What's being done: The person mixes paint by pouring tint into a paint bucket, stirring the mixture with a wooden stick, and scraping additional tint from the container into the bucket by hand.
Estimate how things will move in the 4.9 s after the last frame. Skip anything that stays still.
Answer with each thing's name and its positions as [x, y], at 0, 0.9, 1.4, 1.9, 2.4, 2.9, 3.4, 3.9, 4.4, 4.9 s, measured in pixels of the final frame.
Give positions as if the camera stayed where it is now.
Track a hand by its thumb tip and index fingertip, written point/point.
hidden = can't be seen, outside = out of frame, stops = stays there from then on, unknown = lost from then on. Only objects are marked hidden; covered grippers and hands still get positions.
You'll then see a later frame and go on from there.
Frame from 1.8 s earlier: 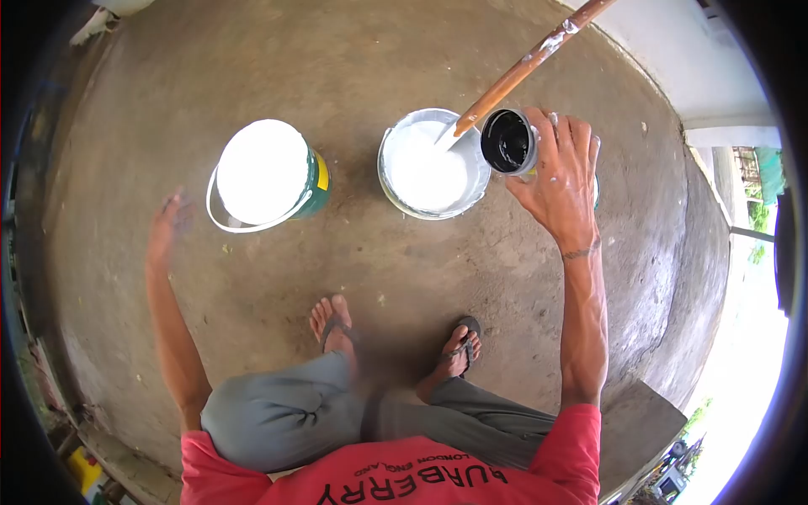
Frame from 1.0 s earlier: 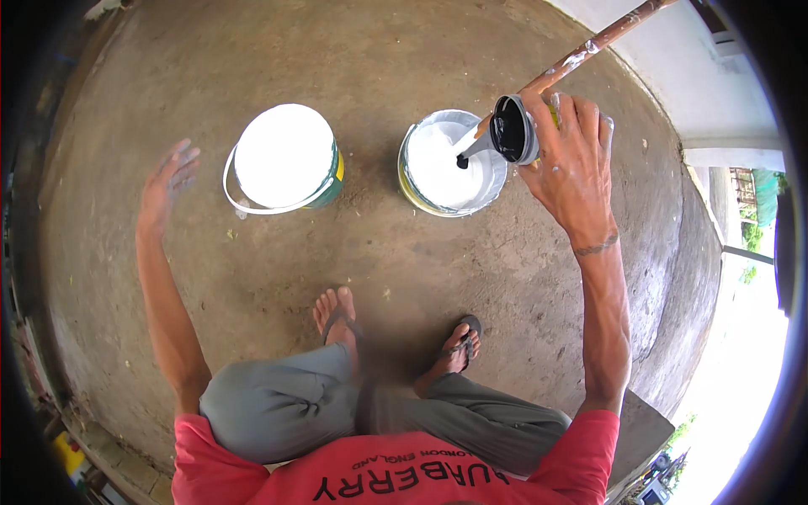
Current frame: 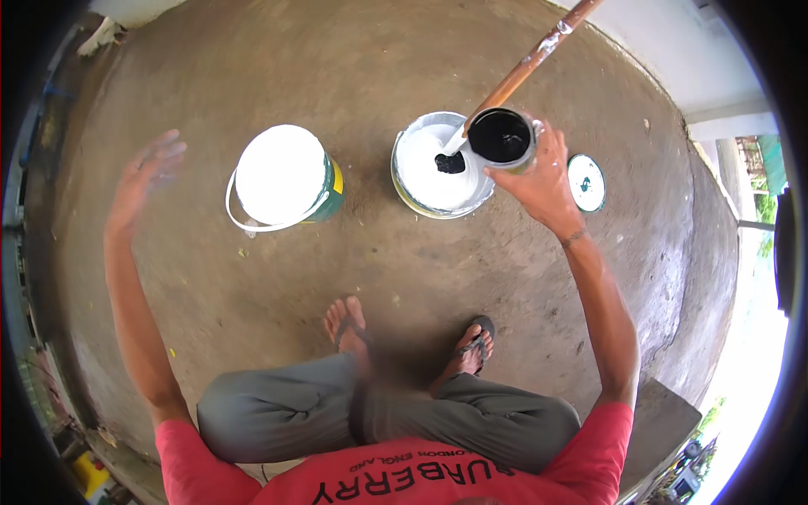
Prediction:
small can of black tint: [504, 140] [555, 161] [524, 217] stops
long wooden stirring stick: [537, 56] [534, 59] [683, 123] hidden [726, 200] [726, 201] [732, 140] [725, 69] [552, 19] [606, 64]
left hand: [159, 148]/[175, 135] [608, 13]/outside unknown
right hand: [492, 168]/[524, 115] [538, 181]/[570, 145] [516, 231]/[549, 203] [400, 99]/[397, 68] [419, 113]/[413, 93] [437, 111]/[428, 97] unknown

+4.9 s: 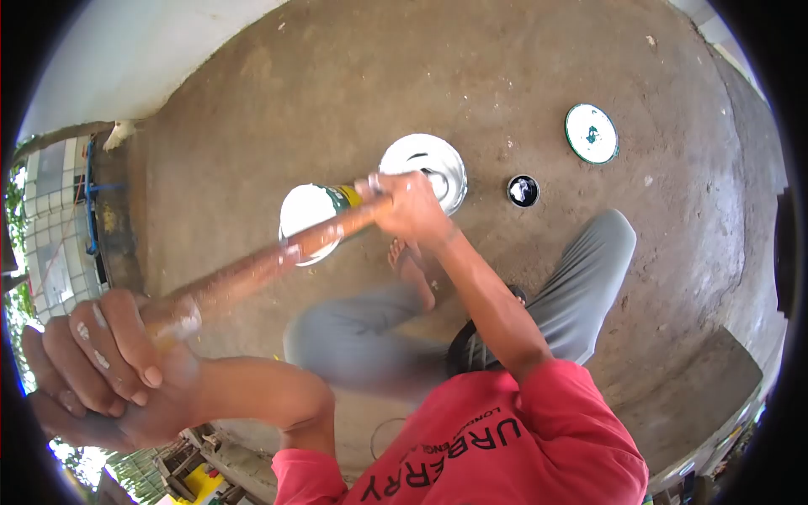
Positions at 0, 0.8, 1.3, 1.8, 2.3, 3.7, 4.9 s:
long wooden stirring stick: [288, 254] [278, 276] [266, 241] [279, 237] [262, 269] [309, 122] [305, 176]
right hand: [356, 203]/[363, 203] [351, 216]/[348, 210] [343, 208]/[339, 202] [357, 212]/[346, 204] [346, 222]/[341, 217] [370, 161]/[373, 152] [366, 192]/[364, 180]

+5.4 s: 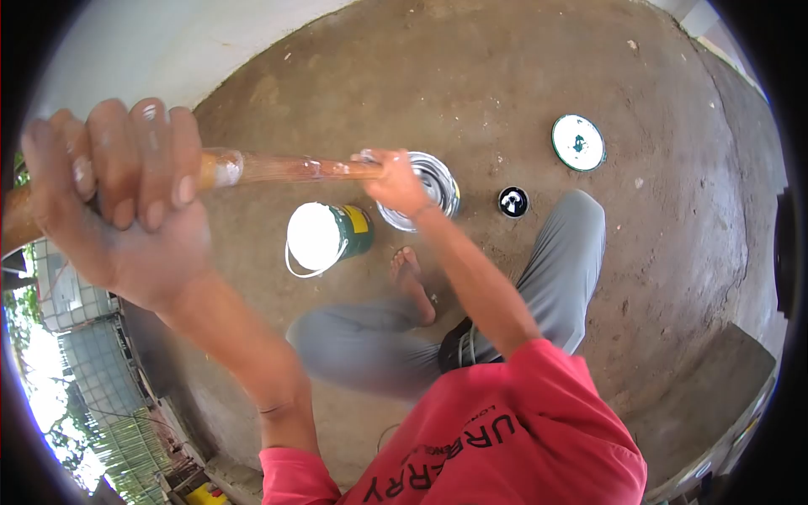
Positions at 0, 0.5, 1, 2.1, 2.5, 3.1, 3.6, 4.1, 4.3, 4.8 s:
long wooden stirring stick: [311, 168] [288, 226] [285, 193] [271, 218] [279, 225] [280, 226] [274, 211] [284, 206] [273, 233] [280, 194]
left hand: [42, 133]/[81, 196] [35, 212]/[75, 259] [54, 215]/[86, 245] [57, 238]/[80, 268] [58, 256]/[80, 271] [63, 274]/[79, 283] [59, 269]/[86, 280] [63, 247]/[88, 274] [63, 244]/[85, 281] [52, 208]/[81, 230]
right hand: [364, 189]/[356, 180] [354, 222]/[346, 212] [350, 194]/[349, 188] [340, 216]/[335, 207] [357, 214]/[348, 206] [353, 215]/[345, 207] [344, 205]/[338, 197] [353, 201]/[351, 195] [346, 220]/[340, 214] [353, 193]/[354, 190]

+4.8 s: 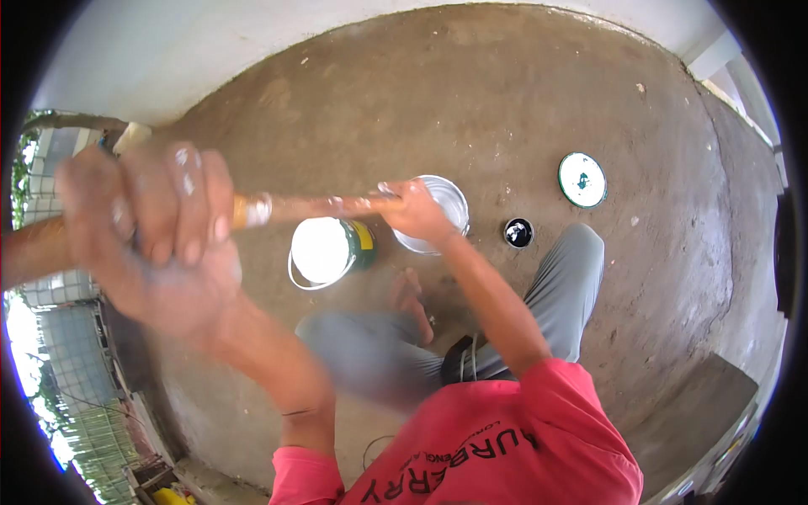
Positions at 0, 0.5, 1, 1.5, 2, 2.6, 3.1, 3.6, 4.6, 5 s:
long wooden stirring stick: [331, 206] [407, 145] [420, 132] [378, 168] [354, 199] [338, 244] [319, 221] [339, 227] [321, 220] [322, 209]
right hand: [379, 211]/[379, 208] [392, 173]/[398, 181] [397, 173]/[408, 184] [380, 204]/[390, 208] [389, 214]/[384, 202] [383, 237]/[378, 228] [368, 220]/[364, 215] [384, 238]/[373, 231] [378, 235]/[369, 227] [377, 222]/[371, 210]

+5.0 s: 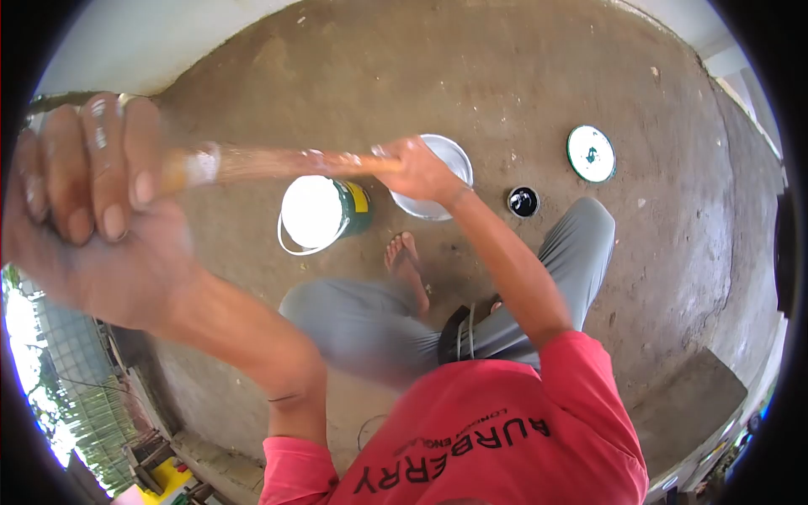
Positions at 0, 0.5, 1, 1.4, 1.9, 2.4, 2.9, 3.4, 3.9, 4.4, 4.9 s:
long wooden stirring stick: [309, 162] [298, 206] [316, 172] [312, 180] [395, 76] [384, 63] [361, 128] [350, 113] [383, 116] [340, 141] [336, 173]
right hand: [374, 181]/[368, 169] [360, 197]/[357, 188] [374, 182]/[366, 172] [368, 179]/[366, 174] [384, 147]/[395, 157] [374, 131]/[389, 139] [375, 179]/[384, 174] [365, 155]/[375, 154] [381, 166]/[396, 170] [380, 174]/[374, 164] [383, 181]/[377, 173]

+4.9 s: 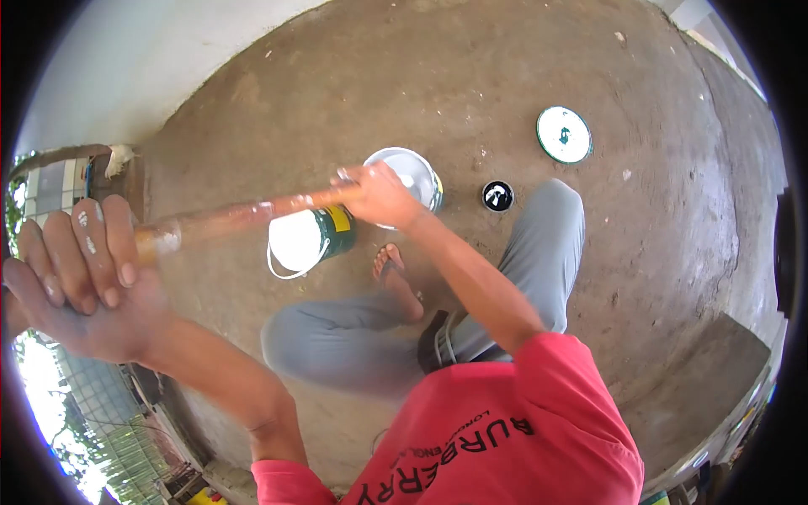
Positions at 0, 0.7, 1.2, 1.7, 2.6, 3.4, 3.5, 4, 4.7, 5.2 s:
small can of black tint: [496, 196] [496, 196] [496, 196] [493, 194] [382, 170] [338, 191] [337, 192] [317, 203] [330, 194] [376, 185]
long wooden stirring stick: [263, 210] [250, 204] [237, 205] [235, 251] [174, 252] [161, 307] [161, 309] [162, 314] [156, 313] [169, 271]
left hand: [28, 266]/[58, 296] [45, 265]/[63, 294] [46, 255]/[73, 269] [45, 355]/[66, 353] [57, 242]/[73, 222] [70, 288]/[81, 264] [71, 293]/[81, 268] [71, 300]/[79, 278] [55, 302]/[61, 279] [51, 285]/[56, 262]
right hand: [336, 203]/[331, 195] [334, 201]/[328, 189] [525, 211]/[539, 194] [481, 205]/[512, 190] [418, 182]/[392, 136] [383, 184]/[336, 163] [380, 183]/[333, 165] [363, 192]/[314, 177] [379, 193]/[333, 160] [398, 201]/[391, 154]

